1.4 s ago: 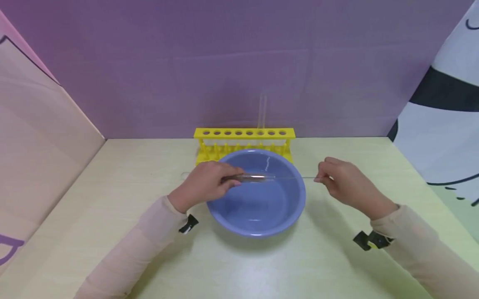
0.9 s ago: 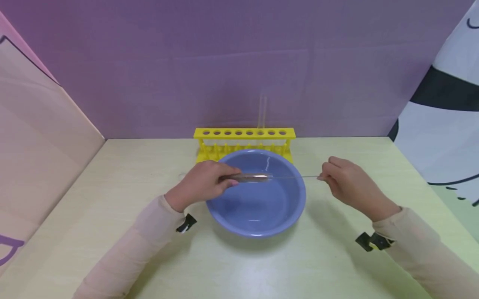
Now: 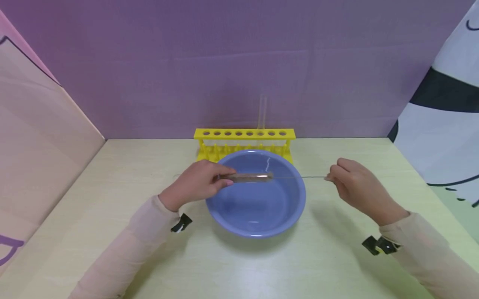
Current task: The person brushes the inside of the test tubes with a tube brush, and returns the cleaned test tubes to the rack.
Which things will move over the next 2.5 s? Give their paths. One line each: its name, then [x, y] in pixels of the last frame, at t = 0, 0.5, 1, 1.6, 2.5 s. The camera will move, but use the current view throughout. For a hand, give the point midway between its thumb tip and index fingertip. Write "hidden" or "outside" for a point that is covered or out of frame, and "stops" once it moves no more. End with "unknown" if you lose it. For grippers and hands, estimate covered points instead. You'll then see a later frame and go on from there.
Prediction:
clear glass test tube: [218, 177] [215, 176] [212, 175] [210, 174] [207, 173]
wire tube brush with brown bristles: [278, 177] [282, 178] [285, 179] [289, 183] [294, 184]
left hand: [236, 180] [235, 179] [231, 179] [227, 177] [222, 177]
right hand: [333, 179] [337, 181] [336, 186] [339, 192] [344, 193]

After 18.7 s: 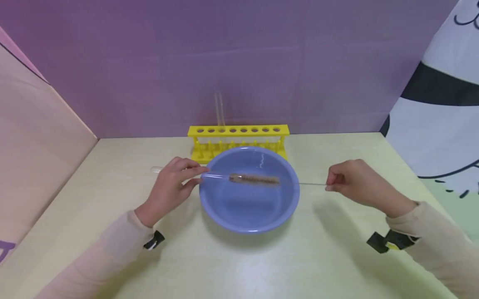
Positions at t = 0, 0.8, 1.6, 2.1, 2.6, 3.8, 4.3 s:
wire tube brush with brown bristles: [282, 182] [277, 176] [276, 172] [274, 172] [274, 172] [270, 174] [266, 173]
left hand: [207, 177] [204, 174] [206, 174] [207, 175] [210, 177] [214, 178] [217, 176]
right hand: [329, 189] [323, 182] [324, 176] [321, 172] [323, 173] [317, 175] [314, 175]

